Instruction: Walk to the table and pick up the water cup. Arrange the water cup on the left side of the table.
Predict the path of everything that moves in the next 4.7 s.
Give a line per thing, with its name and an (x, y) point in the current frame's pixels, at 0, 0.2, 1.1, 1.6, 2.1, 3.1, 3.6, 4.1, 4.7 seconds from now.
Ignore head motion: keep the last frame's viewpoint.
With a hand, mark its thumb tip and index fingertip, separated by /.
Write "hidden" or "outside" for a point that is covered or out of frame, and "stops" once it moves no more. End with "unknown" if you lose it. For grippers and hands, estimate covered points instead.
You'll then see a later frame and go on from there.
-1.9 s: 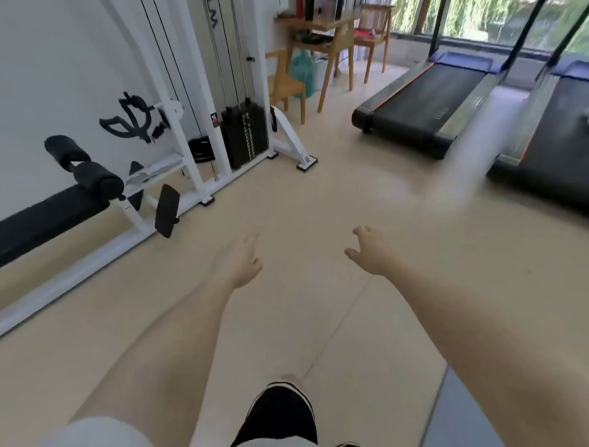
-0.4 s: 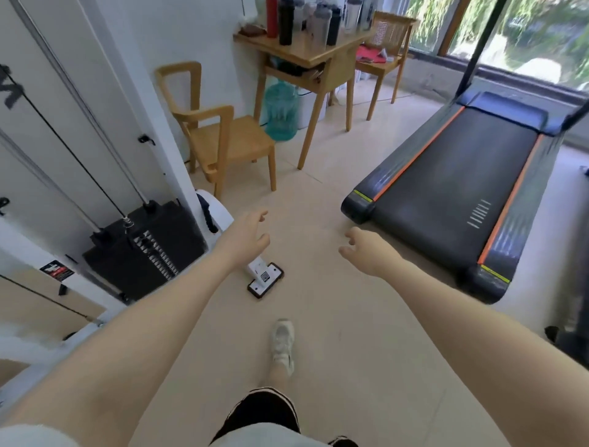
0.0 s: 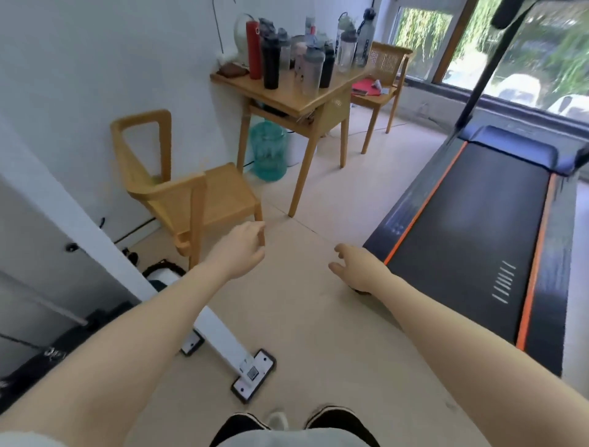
large smoky DODGE bottle: (364, 39) (364, 39) (364, 39) (364, 39) (363, 42) outside outside outside outside
clear straw bottle with white lid: (342, 32) (342, 32) (342, 32) (342, 32) (346, 31) outside outside outside (243, 22)
left hand: (262, 245)/(264, 223) (293, 179)/(292, 162) (346, 29)/(348, 18) (373, 3)/outside (357, 14)/(349, 8) outside outside outside (248, 25)/(228, 15)
right hand: (330, 261)/(335, 247) (348, 205)/(355, 200) (353, 84)/(359, 86) (373, 39)/(374, 40) (366, 16)/(364, 4) outside outside outside outside

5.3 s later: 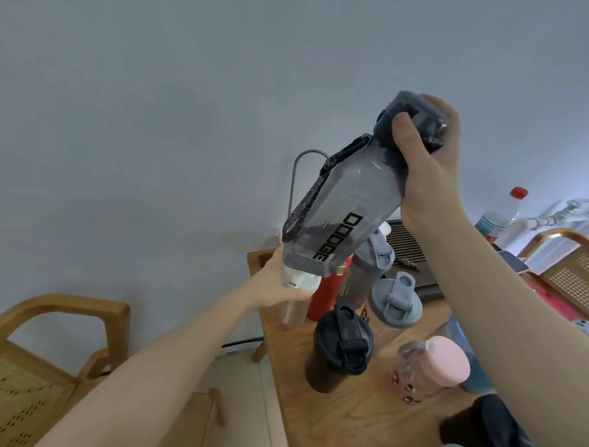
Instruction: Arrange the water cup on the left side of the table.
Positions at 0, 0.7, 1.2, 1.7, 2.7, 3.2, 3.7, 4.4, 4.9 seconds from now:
large smoky DODGE bottle: (354, 194) (249, 212) (233, 267) (249, 262) (294, 258) (299, 254) stops
clear straw bottle with white lid: (298, 295) (288, 285) (283, 287) (279, 301) (280, 314) (295, 323) (299, 323) (310, 332) (319, 337)
tall black shaker: (338, 350) (338, 350) (338, 350) (338, 350) (338, 350) (331, 352) (328, 332) (337, 321) (337, 321)
clear shaker with gray lid: (391, 312) (391, 312) (391, 312) (391, 312) (391, 312) (391, 312) (391, 312) (384, 318) (379, 308)
left hand: (317, 298)/(304, 244) (262, 224)/(243, 180) (244, 273)/(222, 239) (257, 273)/(238, 238) (269, 264)/(274, 236) (315, 335)/(316, 275) (306, 331)/(310, 274) (314, 333)/(311, 280) (316, 336)/(313, 284)
right hand: (393, 112)/(411, 98) (235, 143)/(263, 110) (284, 292)/(285, 240) (281, 319)/(272, 273) (287, 327)/(292, 253) (336, 384)/(326, 297) (332, 352)/(321, 288) (379, 286)/(396, 255) (384, 308)/(386, 266)

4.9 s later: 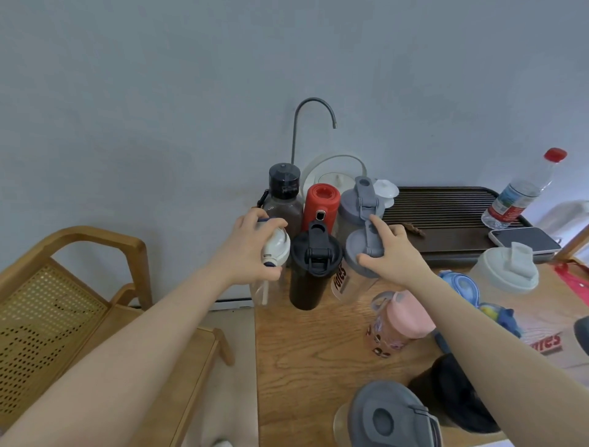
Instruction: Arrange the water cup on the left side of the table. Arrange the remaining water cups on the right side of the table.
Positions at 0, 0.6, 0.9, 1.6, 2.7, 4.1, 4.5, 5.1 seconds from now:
clear straw bottle with white lid: (271, 262) (278, 259) (277, 258) (285, 258) (279, 248) stops
tall black shaker: (313, 267) (313, 267) (309, 268) (317, 268) (326, 254) stops
clear shaker with gray lid: (359, 260) (366, 268) (381, 255) stops
clear shaker with gray lid: (387, 417) (387, 417) (387, 417) (387, 417) (387, 417) (332, 421) (321, 393) (302, 358)
clear shaker with gray lid: (563, 343) (563, 343) (563, 343) (563, 343) outside (481, 440) (376, 378) (349, 350)
left hand: (279, 269)/(284, 222) (283, 263)/(293, 217) (282, 263)/(290, 217) (296, 265)/(302, 217) (587, 326)/outside outside/(353, 372) (321, 435)/(344, 353) (317, 389)/(307, 303)
right hand: (356, 255)/(368, 216) (354, 237)/(372, 211) (291, 270)/(319, 226) (311, 270)/(330, 221) (583, 336)/outside outside/(553, 411) (373, 419)/(383, 328) (373, 396)/(364, 324)

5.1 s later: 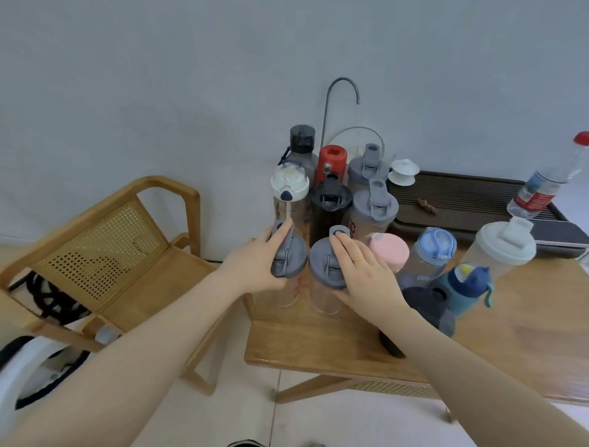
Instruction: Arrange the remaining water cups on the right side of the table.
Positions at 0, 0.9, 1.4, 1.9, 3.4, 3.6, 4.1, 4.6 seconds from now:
clear shaker with gray lid: (287, 265) (290, 231) stops
clear shaker with gray lid: (329, 272) (330, 242) (328, 235) stops
pink-lidded cup: (387, 253) (387, 253) (384, 262) (385, 265) (467, 290) stops
small clear bottle with blue lid: (428, 256) (428, 256) (425, 255) (417, 245) (422, 227) stops
frosted shaker with white lid: (498, 249) (498, 249) (498, 249) (498, 249) (505, 250) (493, 251) (530, 181) (419, 229)
left hand: (289, 277)/(292, 213) (299, 247)/(292, 193) (382, 259)/(397, 225) (388, 268)/(405, 234) (502, 275)/(486, 238) (471, 256)/(463, 235) (495, 230)/(489, 167) (439, 253)/(440, 172)
right hand: (335, 299)/(337, 242) (322, 266)/(333, 219) (428, 256)/(445, 223) (417, 246)/(414, 214) (516, 247)/(528, 226) (488, 244)/(512, 210) (526, 192)/(558, 121) (416, 231)/(420, 168)

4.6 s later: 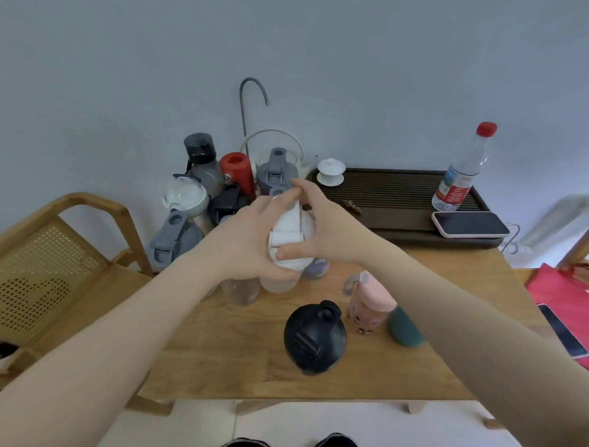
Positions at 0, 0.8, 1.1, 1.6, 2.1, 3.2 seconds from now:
pink-lidded cup: (370, 302) (365, 302) (368, 272) (350, 240) (359, 232) (359, 232)
frosted shaker with white lid: (288, 247) (292, 274) (289, 269) (289, 269) (289, 269) (294, 270)
short black shaker: (315, 337) (315, 337) (315, 337) (333, 318) (343, 281) (332, 275)
teal bottle with navy lid: (406, 329) (406, 329) (406, 329) (406, 329) (412, 318) (365, 281)
left hand: (302, 274)/(303, 184) (298, 296)/(292, 242) (329, 322)/(335, 257) (334, 343)/(356, 283) (357, 298)/(357, 239) (279, 303)/(291, 257)
right hand: (274, 252)/(287, 179) (356, 317)/(345, 262) (363, 276)/(365, 238) (342, 248)/(349, 206) (410, 311)/(412, 272) (367, 286)/(370, 247)

